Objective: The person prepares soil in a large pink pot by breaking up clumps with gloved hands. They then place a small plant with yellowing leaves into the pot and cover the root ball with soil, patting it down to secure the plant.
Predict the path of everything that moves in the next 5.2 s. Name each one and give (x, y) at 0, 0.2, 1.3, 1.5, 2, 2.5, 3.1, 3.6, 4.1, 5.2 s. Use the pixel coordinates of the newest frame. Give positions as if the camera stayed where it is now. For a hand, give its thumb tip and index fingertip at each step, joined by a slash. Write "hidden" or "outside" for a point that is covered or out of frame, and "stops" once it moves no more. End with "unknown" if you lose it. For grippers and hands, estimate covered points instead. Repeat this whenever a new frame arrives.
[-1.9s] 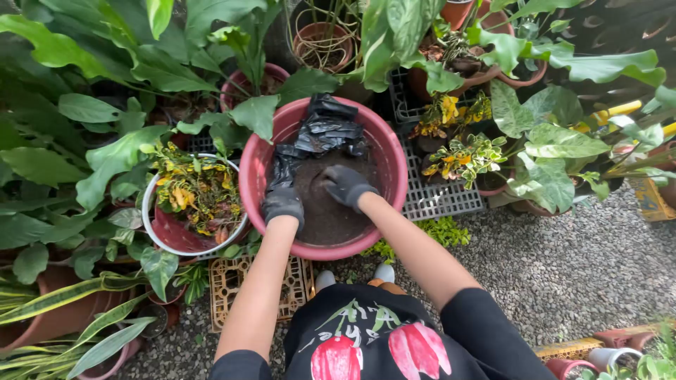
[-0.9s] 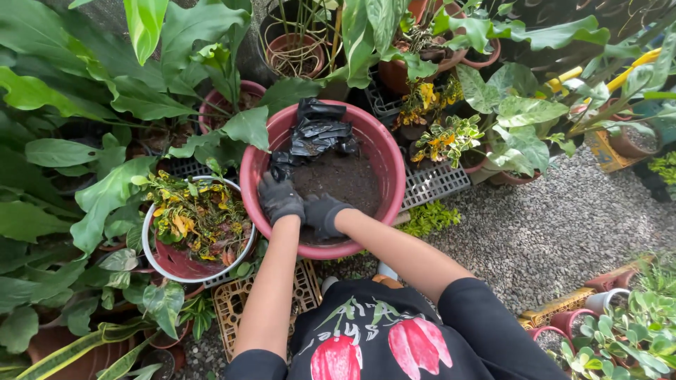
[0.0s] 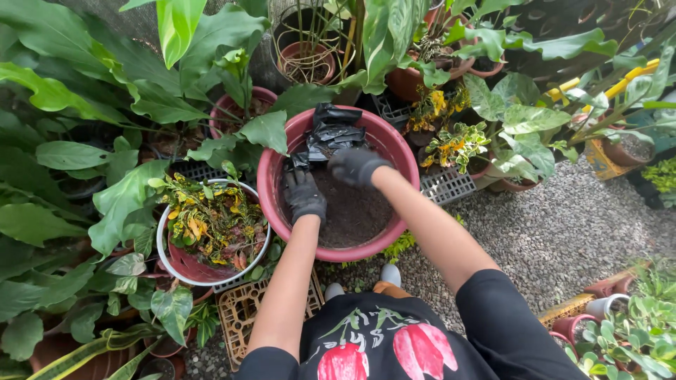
small black plastic grow bag: hidden hidden (344, 166) (333, 177) (338, 187) (347, 193) (331, 190) (336, 189) (333, 194) (328, 196)
left hand: (314, 190)/(305, 170) (314, 187)/(305, 167) (335, 180)/(331, 175) (327, 179)/(318, 183) (328, 183)/(321, 189) (347, 193)/(342, 181) (316, 189)/(319, 178) (334, 197)/(329, 177) (338, 193)/(331, 173) (329, 196)/(317, 175)
right hand: (337, 174)/(330, 168) (332, 153)/(321, 140) (375, 159)/(355, 156) (359, 171)/(352, 163) (345, 183)/(346, 178) (353, 179)/(358, 177) (357, 229)/(346, 199) (356, 176)/(349, 173) (331, 182)/(330, 176) (321, 183)/(319, 178)

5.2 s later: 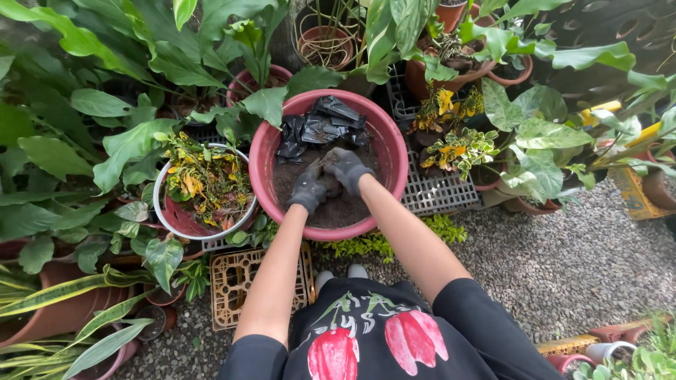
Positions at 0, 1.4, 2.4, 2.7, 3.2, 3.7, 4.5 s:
small black plastic grow bag: (328, 182) (316, 181) (314, 171) (314, 164) (302, 161) (319, 171) (327, 163)
left hand: (329, 182)/(322, 159) (316, 179)/(308, 163) (308, 170)/(307, 154) (310, 172)/(312, 154) (286, 152)/(294, 150) (316, 160)/(311, 159) (315, 167)/(318, 154)
right hand: (323, 167)/(322, 162) (313, 166)/(312, 163) (318, 156)/(313, 148) (316, 162)/(320, 145) (323, 154)/(319, 152) (321, 164)/(324, 160) (345, 172)/(341, 169)

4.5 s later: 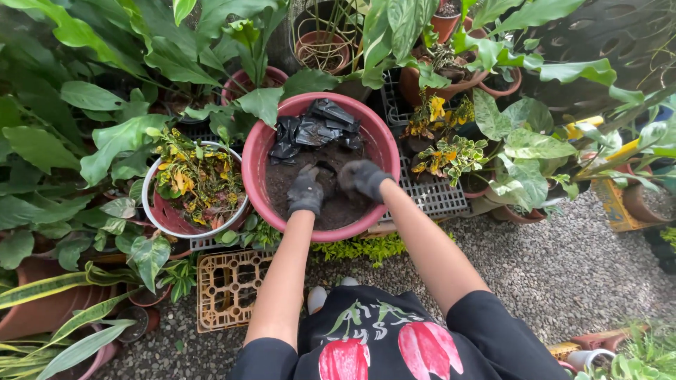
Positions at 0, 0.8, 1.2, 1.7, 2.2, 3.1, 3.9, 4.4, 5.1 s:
small black plastic grow bag: (325, 178) (328, 176) (326, 184) (330, 183) (333, 184) (332, 183) (334, 186) (336, 195) (307, 179)
left hand: (314, 182)/(317, 169) (330, 180)/(326, 169) (313, 174)/(317, 169) (327, 188)/(313, 182) (324, 178)/(317, 172) (324, 171)/(322, 172) (324, 179)/(309, 168) (331, 183)/(322, 182) (303, 196)/(290, 178)
right hand: (343, 188)/(340, 184) (344, 220)/(334, 209) (330, 177)/(329, 168) (332, 187)/(338, 179) (349, 190)/(346, 189) (347, 190)/(343, 183) (341, 180)/(347, 168) (347, 204)/(335, 192) (336, 162)/(333, 160)

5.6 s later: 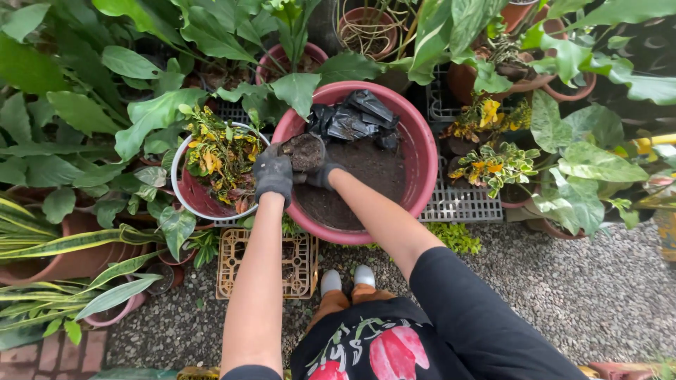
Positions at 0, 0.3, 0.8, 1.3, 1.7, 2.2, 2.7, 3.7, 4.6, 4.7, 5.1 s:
small black plastic grow bag: (305, 153) (307, 155) (355, 175) (369, 179) stops
left hand: (284, 157)/(289, 143) (284, 157)/(288, 146) (342, 173)/(346, 168) (359, 169)/(358, 168) (354, 175)/(353, 169) (354, 176)/(346, 162) (364, 173)/(346, 161) (365, 178)/(349, 172) (355, 182)/(345, 174) (360, 183)/(350, 174) (353, 174)/(348, 167)
right hand: (294, 178)/(286, 168) (325, 226)/(319, 218) (383, 200)/(372, 191) (370, 163)/(372, 156) (379, 174)/(381, 170) (380, 175)/(382, 162) (386, 170)/(397, 164) (378, 179)/(378, 173) (374, 187)/(379, 175) (378, 182)/(383, 172) (385, 216)/(386, 204)

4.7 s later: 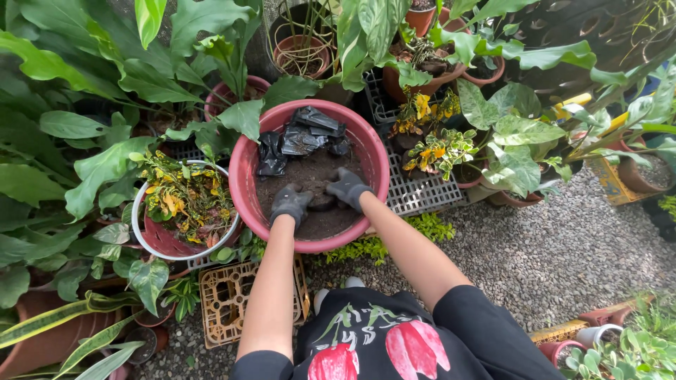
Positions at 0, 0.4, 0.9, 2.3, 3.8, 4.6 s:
left hand: (309, 194)/(299, 188) (302, 187)/(297, 182) (319, 192)/(296, 175) (313, 194)/(299, 194) (300, 177)/(298, 182) (314, 192)/(299, 187)
right hand: (326, 188)/(330, 178) (341, 218)/(339, 207) (332, 191)/(328, 185) (320, 193)/(323, 187) (309, 188)/(305, 176) (324, 197)/(327, 174)

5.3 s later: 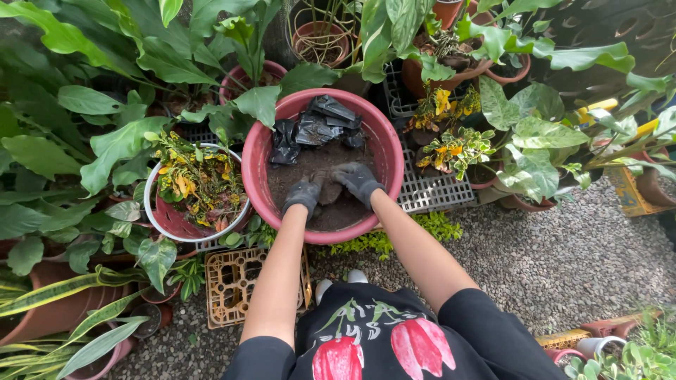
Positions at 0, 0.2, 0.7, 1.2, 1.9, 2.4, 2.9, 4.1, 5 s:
small black plastic grow bag: (328, 187) (331, 183) (327, 188) (318, 184) (324, 157) (330, 154) (330, 153) (326, 157) (322, 174)
left hand: (321, 172)/(307, 170) (311, 162)/(300, 166) (299, 163)/(302, 173) (275, 164)/(301, 166) (301, 152)/(324, 144) (294, 149)/(322, 138) (295, 147)/(323, 140) (302, 148)/(319, 153) (288, 143)/(287, 140)
right hand: (334, 176)/(334, 170) (340, 168)/(338, 169) (323, 178)/(326, 165) (324, 182)/(318, 153) (319, 188)/(342, 132) (317, 181)/(344, 131) (318, 176)/(348, 128) (321, 181)/(337, 138) (324, 193)/(329, 157)

